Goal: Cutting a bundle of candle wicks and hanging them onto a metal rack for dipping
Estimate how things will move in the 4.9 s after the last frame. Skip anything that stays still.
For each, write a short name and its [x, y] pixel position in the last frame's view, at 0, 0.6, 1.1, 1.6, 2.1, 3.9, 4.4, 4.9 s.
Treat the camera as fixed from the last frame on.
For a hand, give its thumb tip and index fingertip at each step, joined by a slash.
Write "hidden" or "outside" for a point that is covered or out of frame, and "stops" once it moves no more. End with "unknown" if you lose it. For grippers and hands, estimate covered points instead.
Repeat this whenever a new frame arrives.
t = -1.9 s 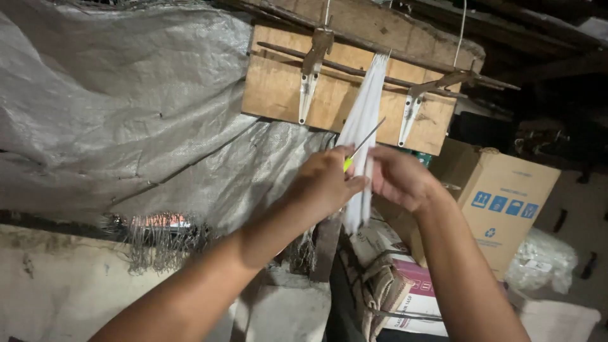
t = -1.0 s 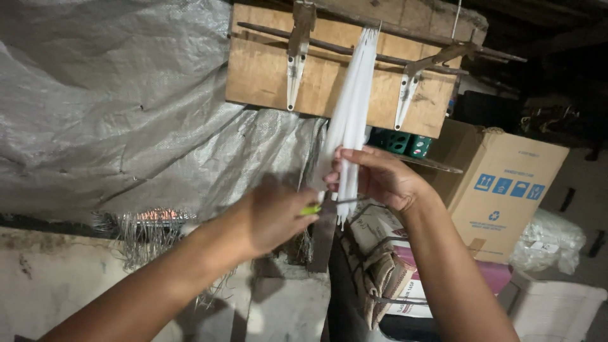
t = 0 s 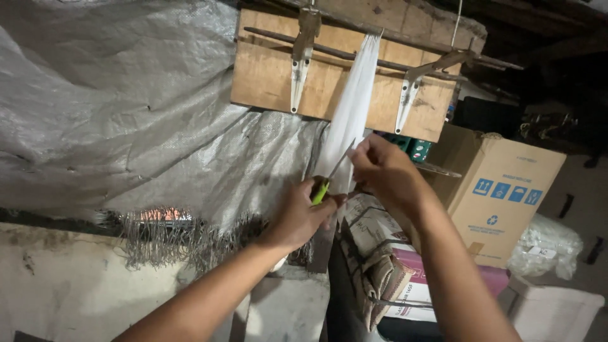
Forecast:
green and white utility knife: [319, 194] [292, 212] [290, 204] [300, 204] [306, 198] [275, 199] [287, 186] [352, 167]
left hand: [341, 200]/[335, 209] [313, 203]/[313, 210] [298, 215]/[305, 198] [295, 212]/[306, 207] [289, 208]/[293, 210] [277, 214]/[267, 216] [296, 196]/[286, 201] [356, 187]/[329, 187]
right hand: [350, 156]/[353, 168] [348, 136]/[332, 144] [361, 138]/[331, 149] [355, 145]/[338, 156] [358, 158]/[325, 184] unknown

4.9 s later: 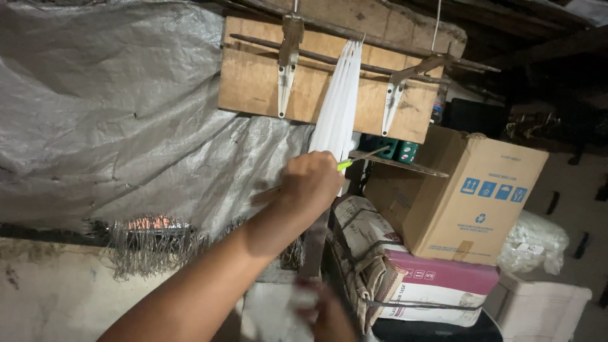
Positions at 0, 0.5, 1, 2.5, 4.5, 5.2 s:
green and white utility knife: [340, 166] [308, 141] [317, 161] [276, 194] [331, 155] [295, 142]
left hand: [344, 186]/[319, 186] [317, 163]/[302, 157] [324, 184]/[307, 177] [292, 196]/[280, 216] [334, 164]/[322, 174] [305, 163]/[292, 151]
right hand: [293, 308]/[296, 283] [302, 220]/[292, 216] [350, 136]/[321, 146] [323, 209]/[314, 227] [297, 293]/[298, 293] [290, 207]/[292, 194]

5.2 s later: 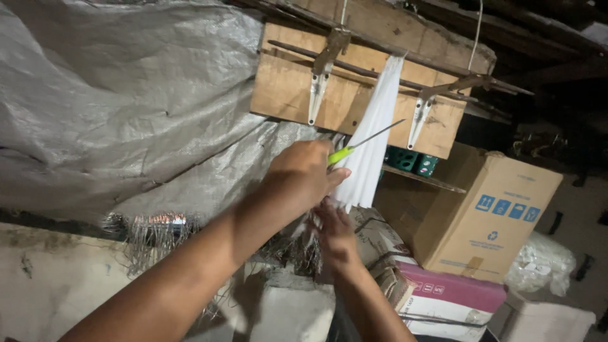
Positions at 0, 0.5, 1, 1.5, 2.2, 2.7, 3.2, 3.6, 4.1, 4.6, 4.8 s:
green and white utility knife: [337, 156] [333, 160] [332, 190] [310, 209] [310, 206] [264, 224] [258, 246] [336, 165] [370, 168] [360, 162] [357, 163]
bundle of white taper candles: [371, 135] [376, 135] [380, 134] [381, 139] [389, 137] [380, 135] stops
left hand: [347, 177]/[332, 164] [342, 184]/[327, 165] [350, 199]/[336, 206] [314, 224]/[300, 225] [322, 209]/[314, 218] [290, 232]/[277, 233] [267, 257]/[249, 262] [348, 180]/[343, 174] [382, 180]/[365, 168] [374, 184]/[350, 156] [370, 192]/[351, 167]
right hand: [316, 218]/[319, 205] [349, 193]/[317, 204] [367, 153]/[346, 158] [377, 158]/[361, 173] [360, 221]/[346, 240] unknown

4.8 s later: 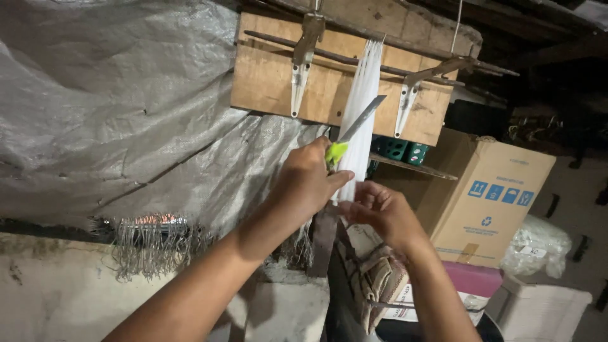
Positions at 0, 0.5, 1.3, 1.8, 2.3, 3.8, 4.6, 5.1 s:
green and white utility knife: [334, 153] [336, 165] [274, 203] [273, 200] [280, 204] [276, 204] [286, 205] [287, 204]
left hand: [348, 181]/[329, 157] [347, 187]/[331, 183] [291, 214]/[279, 221] [285, 204]/[281, 217] [293, 211]/[287, 224] [292, 212]/[282, 207] [318, 208]/[303, 219] [317, 198]/[305, 196]
right hand: [342, 207]/[346, 193] [354, 168]/[338, 174] [353, 173]/[339, 181] [354, 173]/[339, 182] [351, 213]/[339, 213] [304, 293]/[291, 304] [339, 208]/[334, 208] [344, 211]/[343, 214]

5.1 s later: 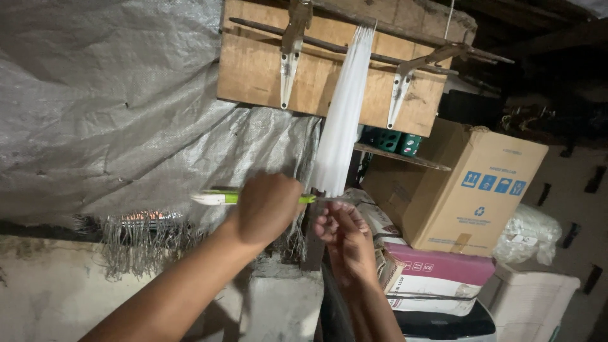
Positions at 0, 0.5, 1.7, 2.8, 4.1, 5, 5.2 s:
green and white utility knife: [275, 199] [269, 203] [254, 234] [254, 237] [260, 201] [261, 192] [260, 192]
left hand: [306, 192]/[294, 190] [294, 205]/[280, 219] [281, 237]/[272, 236] [265, 259]/[247, 259] [289, 214]/[276, 218] [275, 195]/[274, 207] [272, 195]/[270, 207]
right hand: [334, 205]/[333, 208] [303, 255]/[306, 254] [333, 171]/[334, 174] [366, 207]/[366, 200] [343, 182]/[336, 183] [335, 187]/[333, 195] [335, 188]/[331, 197]

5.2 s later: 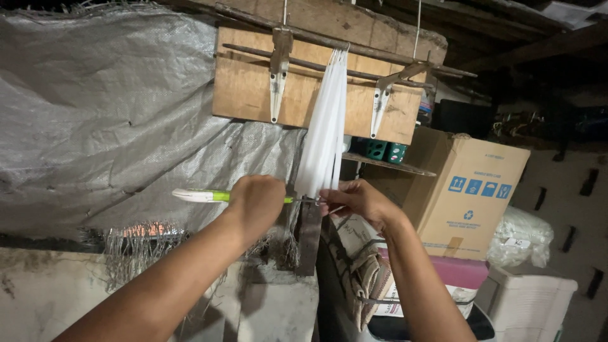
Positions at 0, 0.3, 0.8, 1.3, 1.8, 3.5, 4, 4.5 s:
green and white utility knife: [255, 199] [249, 209] [249, 215] [302, 53] [302, 34] hidden hidden hidden
long thin hanging rod: [341, 46] [341, 46] [341, 46] [347, 51] [368, 14] hidden hidden hidden
left hand: [266, 201]/[264, 212] [261, 211]/[258, 222] [261, 233]/[246, 233] [316, 39]/[320, 44] [316, 18]/[328, 12] unknown
right hand: [321, 192]/[318, 200] [319, 200]/[316, 206] [339, 218]/[339, 214] [361, 88]/[356, 78] [375, 43]/[374, 34] unknown

